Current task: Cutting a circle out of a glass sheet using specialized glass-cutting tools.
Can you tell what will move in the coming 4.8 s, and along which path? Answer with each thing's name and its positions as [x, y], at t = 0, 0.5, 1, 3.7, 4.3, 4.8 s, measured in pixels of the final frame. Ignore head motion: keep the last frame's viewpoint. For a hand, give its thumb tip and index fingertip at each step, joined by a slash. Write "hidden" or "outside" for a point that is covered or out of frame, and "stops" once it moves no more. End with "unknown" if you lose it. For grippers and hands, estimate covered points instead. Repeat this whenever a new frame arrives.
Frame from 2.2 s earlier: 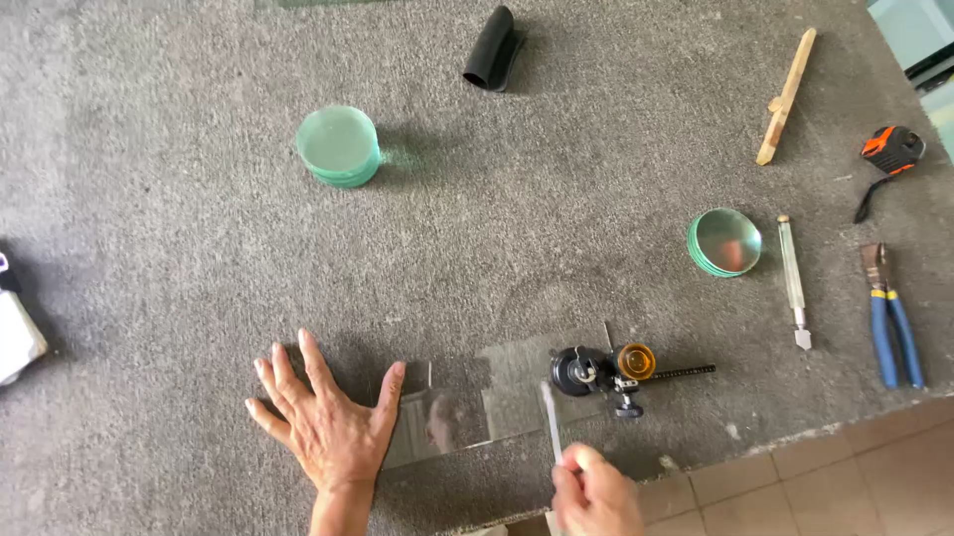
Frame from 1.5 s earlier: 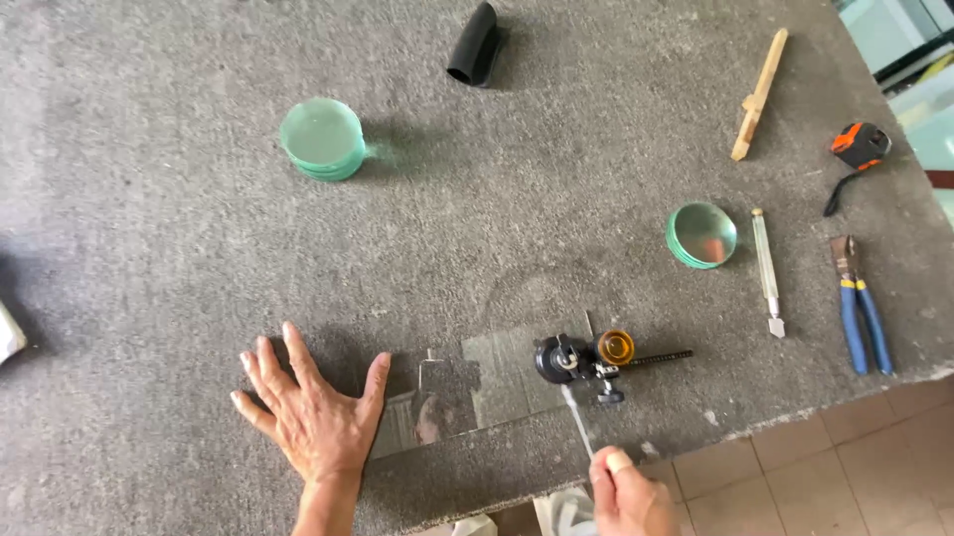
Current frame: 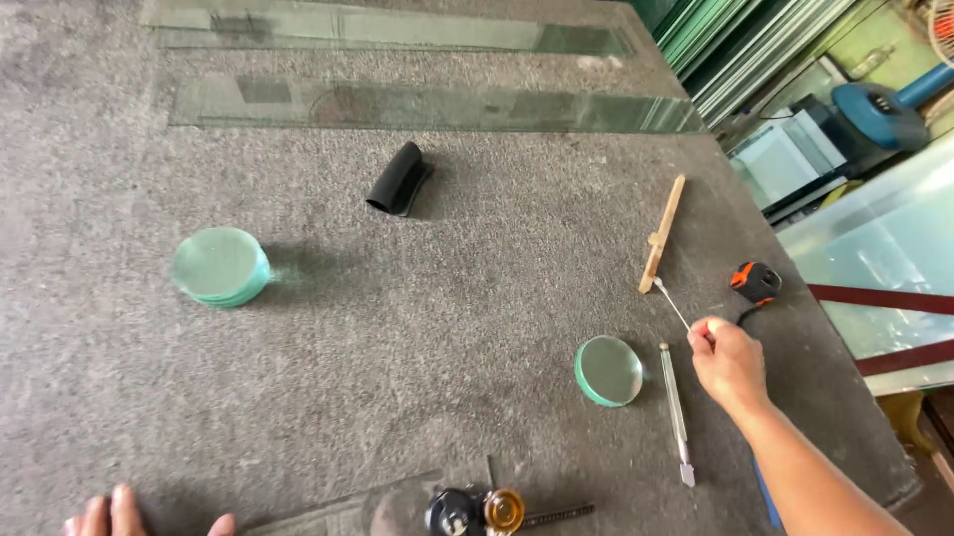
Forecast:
white cotton swab: [675, 308] [609, 242] [613, 290] stops
wooden stick: [662, 235] [663, 233] [602, 268] stops
black circle cutter with orange knob: [483, 514] [483, 514] hidden outside outside outside
right hand: [692, 333]/[696, 329] [627, 258]/[626, 263] [629, 301]/[633, 302] outside outside outside/[317, 479]

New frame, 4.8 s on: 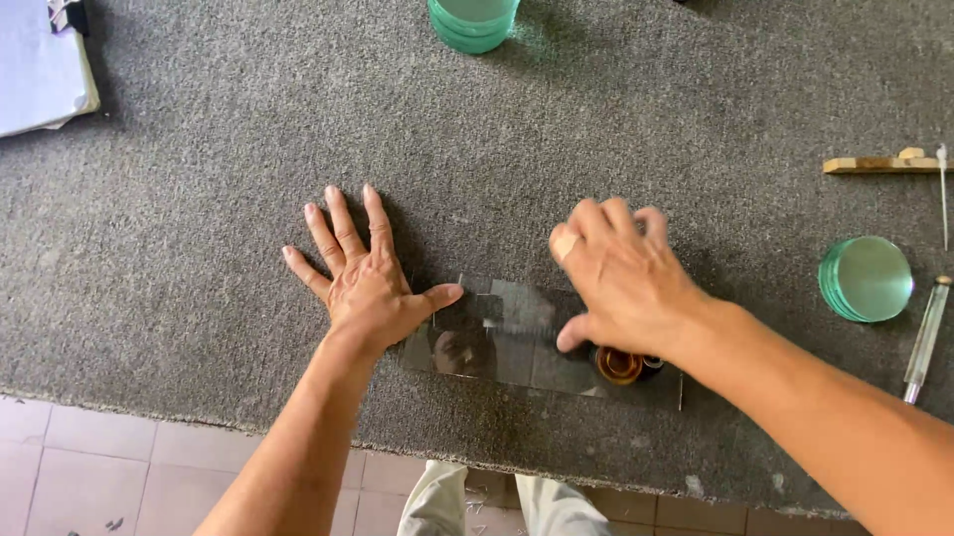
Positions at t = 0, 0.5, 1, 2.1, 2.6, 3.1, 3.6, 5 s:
black circle cutter with orange knob: [626, 362] [678, 338] [667, 360] [628, 377] [688, 241] [629, 225] stops
pen-style glass cutter: [926, 342] [926, 342] [926, 342] [926, 342] outside [699, 414] [671, 410] [656, 462]
left hand: [460, 301]/[360, 188] [462, 299]/[364, 188] [463, 293]/[371, 183] [616, 393]/[621, 321] [702, 271]/[693, 246] [584, 221]/[541, 150] [488, 249]/[431, 190] [481, 238]/[432, 186]
right hand: [568, 353]/[562, 251] [703, 311]/[786, 265] [708, 379]/[790, 373] [692, 388]/[706, 366] [942, 388]/outside [726, 459]/[731, 445] [691, 457]/[706, 445] [624, 410]/[639, 413]

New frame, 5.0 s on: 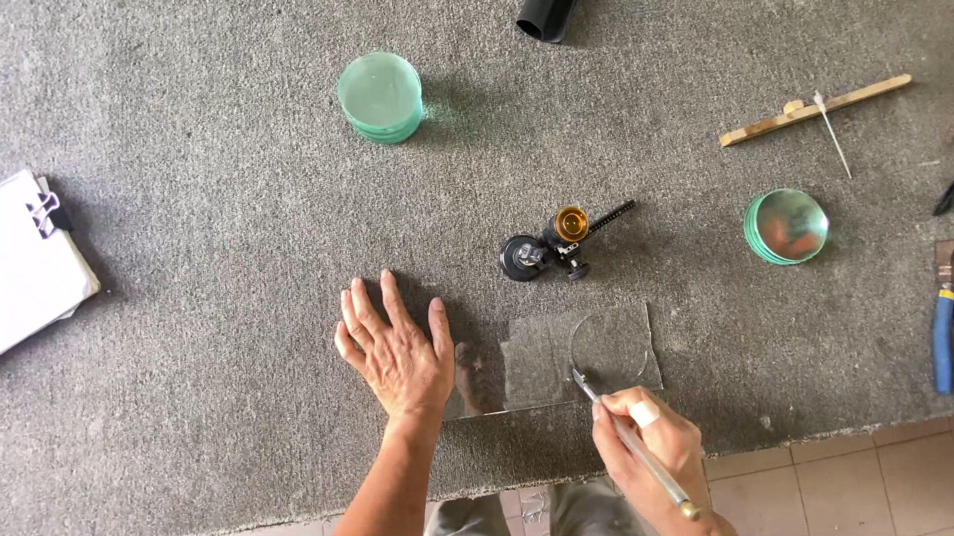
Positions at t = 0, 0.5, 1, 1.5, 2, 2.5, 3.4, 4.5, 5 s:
pen-style glass cutter: [634, 444] [625, 446] [645, 388] [625, 368] [681, 388] [712, 390] [649, 435] [687, 423] [781, 330]
rectangular glass sheet: [540, 362] [540, 362] [540, 362] [540, 362] [540, 362] [540, 362] [566, 355] [481, 379] [481, 379]
left hand: [436, 302]/[381, 273] [434, 303]/[379, 275] [435, 302]/[378, 273] [434, 300]/[377, 271] [435, 342]/[381, 314] [510, 403]/[523, 406] [551, 365]/[554, 377] [573, 396]/[589, 447] [686, 411]/[654, 379]
right hand: [597, 409]/[609, 408] [592, 409]/[608, 416] [609, 365]/[619, 370] [585, 338]/[593, 342] [644, 367]/[645, 370] [685, 373]/[678, 362] [635, 420]/[625, 448] [673, 432]/[681, 462] [811, 350]/[824, 320]

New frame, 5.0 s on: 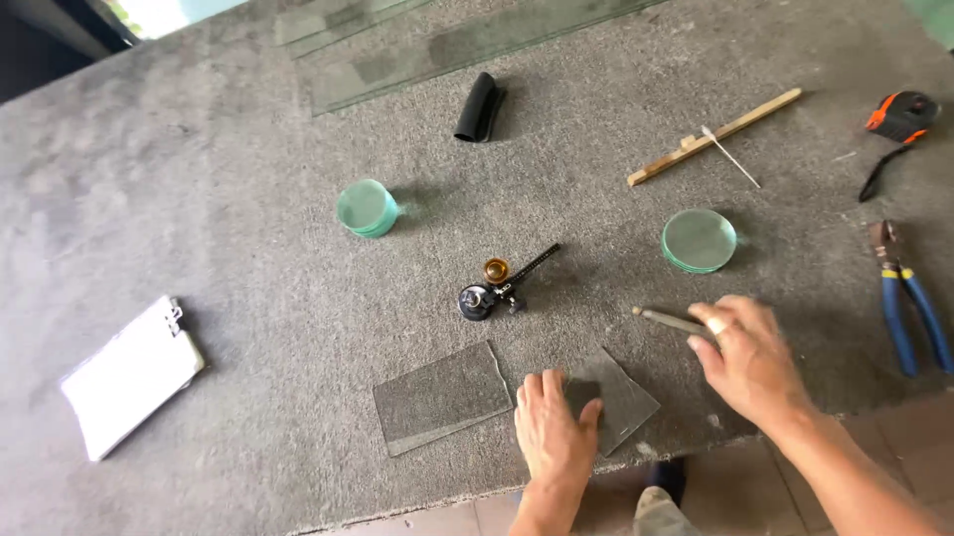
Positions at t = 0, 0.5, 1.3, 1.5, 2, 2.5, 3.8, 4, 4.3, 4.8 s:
pen-style glass cutter: [693, 329] [706, 309] stops
round-cut glass piece: [611, 402] [616, 401] [650, 416] [651, 418] [652, 421] [661, 432] [667, 431] [665, 424] [687, 427] [680, 420]
blue-handled pliers: [903, 293] [903, 293] outside outside outside outside outside outside outside outside
left hand: [593, 407]/[561, 381] [630, 405]/[575, 383] [657, 437]/[612, 393] [655, 439]/[607, 390] [659, 440]/[609, 390] [657, 430]/[645, 388] [670, 446]/[613, 403] [670, 449]/[613, 403] [683, 444]/[676, 391] [679, 442]/[659, 374]
right hand: [699, 340]/[705, 311] [889, 337]/[934, 321] outside outside outside outside outside outside outside outside

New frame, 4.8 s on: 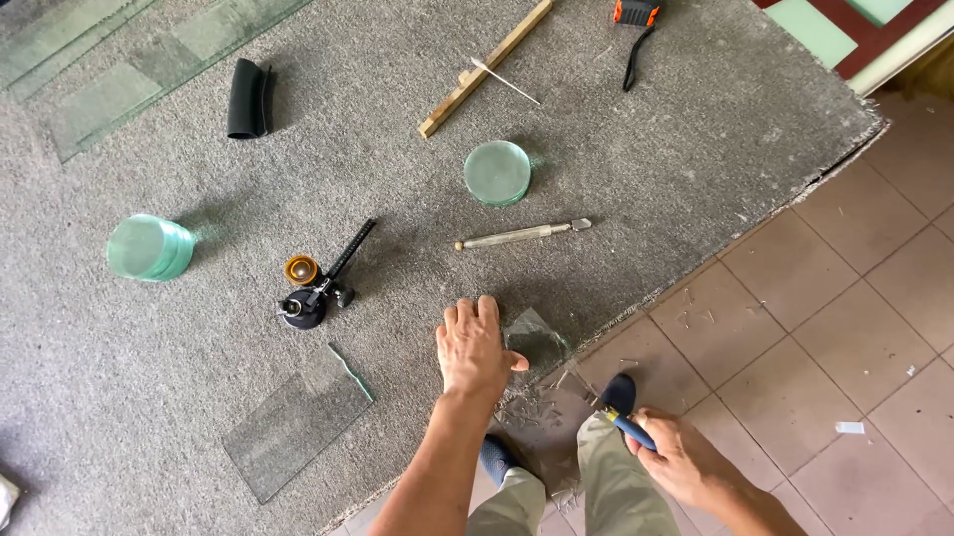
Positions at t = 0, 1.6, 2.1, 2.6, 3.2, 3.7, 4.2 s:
black circle cutter with orange knob: [317, 292] [317, 292] [317, 292] [317, 292] [316, 286] [337, 305] [382, 385]
rectangular glass sheet: [298, 423] [298, 423] [298, 423] [298, 423] [318, 403] [322, 400] [308, 406]
round-cut glass piece: [529, 345] [452, 340] [466, 194] [485, 174] stops
blue-handled pliers: [620, 420] [684, 439] [679, 304] [674, 181] [636, 179] [587, 175] [517, 171]
left hand: [525, 367]/[490, 312] [431, 346]/[436, 350] [452, 206]/[433, 197] [479, 229]/[452, 211] [257, 429]/[208, 459] [277, 383]/[225, 364] [312, 410]/[282, 358]
right hand: [642, 446]/[636, 445] [690, 485]/[681, 476] unknown

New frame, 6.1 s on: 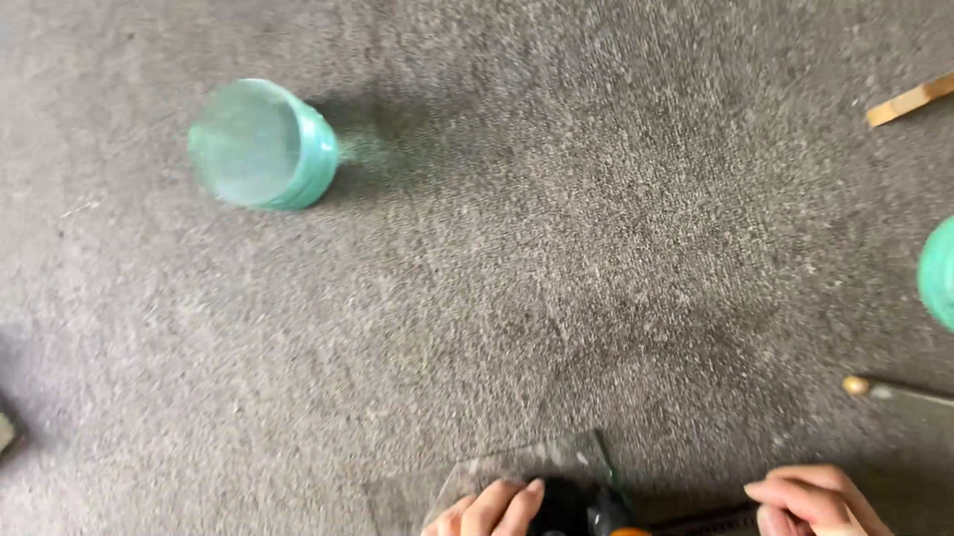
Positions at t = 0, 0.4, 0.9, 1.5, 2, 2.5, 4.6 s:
white cotton swab: outside outside outside outside outside outside [723, 447]
black circle cutter with orange knob: [599, 515] [600, 510] [584, 520] outside outside outside [682, 518]
left hand: [532, 491]/[532, 473] outside/[522, 453] outside/[523, 472] outside/[521, 502] outside/[512, 502] outside/[508, 511] unknown
right hand: [784, 500]/[778, 488] [766, 474]/[756, 466] [756, 478]/[745, 473] outside outside [496, 502]/[540, 498] [824, 454]/[791, 444]

